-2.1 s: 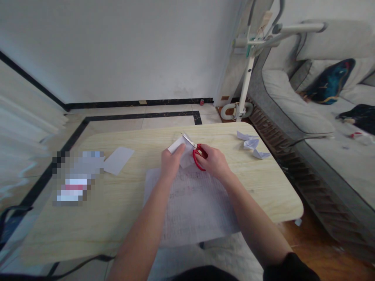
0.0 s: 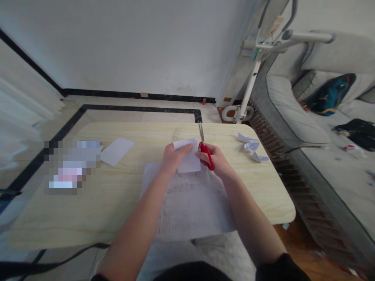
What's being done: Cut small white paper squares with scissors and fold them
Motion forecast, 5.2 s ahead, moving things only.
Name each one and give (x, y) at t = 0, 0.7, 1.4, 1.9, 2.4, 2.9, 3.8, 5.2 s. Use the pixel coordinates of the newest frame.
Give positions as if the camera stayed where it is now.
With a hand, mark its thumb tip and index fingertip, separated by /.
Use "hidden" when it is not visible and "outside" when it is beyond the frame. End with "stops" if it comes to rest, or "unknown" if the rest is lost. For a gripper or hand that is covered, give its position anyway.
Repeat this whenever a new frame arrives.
red-handled scissors: (204, 146) (212, 144) (205, 148) (200, 151) stops
small white paper sheet: (187, 156) (192, 165) (184, 155) (184, 156) (183, 157) (181, 159) (179, 160) (177, 158)
left hand: (193, 146)/(190, 146) (198, 150)/(195, 154) (186, 139)/(185, 143) (186, 141)/(185, 144) (188, 145)/(186, 146) (188, 148)/(186, 148) (189, 149)/(188, 151) (187, 149)/(185, 154)

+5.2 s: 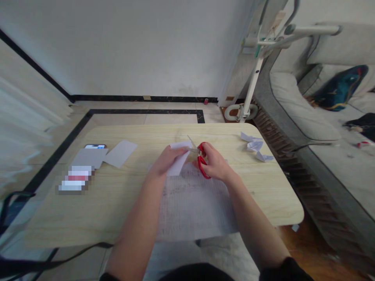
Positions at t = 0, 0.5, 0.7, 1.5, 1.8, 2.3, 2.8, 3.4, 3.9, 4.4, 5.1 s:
red-handled scissors: (200, 154) (201, 153) (202, 152) (213, 146) (210, 148) (210, 148) (216, 145) (216, 145) (229, 140) (227, 140) (217, 144)
small white paper sheet: (179, 159) (182, 160) (183, 161) (188, 162) (189, 162) (189, 161) (188, 158) (193, 157) (204, 143) (199, 138) (193, 138)
right hand: (199, 161)/(200, 156) (201, 159)/(202, 154) (201, 158)/(202, 154) (201, 150)/(201, 152) (199, 152)/(202, 154) (201, 152)/(204, 155) (204, 148)/(207, 152) (202, 147)/(207, 151) (216, 139)/(218, 144) (213, 141)/(215, 146) (204, 145)/(206, 153)

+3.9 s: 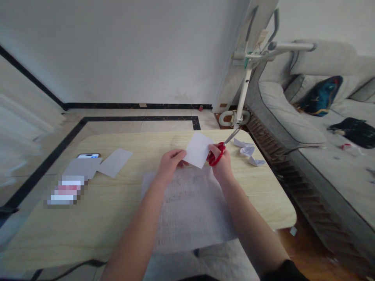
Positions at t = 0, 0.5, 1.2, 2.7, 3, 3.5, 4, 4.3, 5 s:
red-handled scissors: (222, 147) (220, 146) (211, 150) (220, 146) (214, 150) (215, 149) (200, 157) (195, 158) (208, 151)
small white paper sheet: (198, 150) (193, 145) (187, 146) (192, 151) (186, 148) (180, 147) (172, 144) (170, 144) (183, 144)
left hand: (188, 153)/(189, 155) (182, 150)/(182, 153) (178, 148)/(178, 150) (191, 154)/(190, 163) (185, 150)/(185, 155) (186, 150)/(185, 152) (182, 148)/(180, 147) (181, 149)/(179, 148) (189, 152)/(189, 157)
right hand: (209, 146)/(211, 151) (206, 148)/(209, 152) (199, 152)/(200, 160) (206, 147)/(209, 151) (200, 151)/(205, 156) (202, 150)/(203, 154) (193, 159)/(197, 158) (192, 162)/(195, 160) (195, 153)/(198, 155)

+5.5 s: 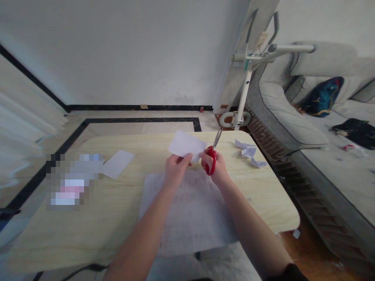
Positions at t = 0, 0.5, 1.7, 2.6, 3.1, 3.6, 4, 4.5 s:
red-handled scissors: (213, 152) (209, 153) (206, 155) (204, 156) (197, 160) stops
small white paper sheet: (187, 146) (184, 145) (185, 148) (171, 149) stops
right hand: (200, 154)/(203, 157) (197, 155)/(199, 160) (195, 160)/(201, 167) (196, 159)/(200, 163) (195, 164)/(196, 161) stops

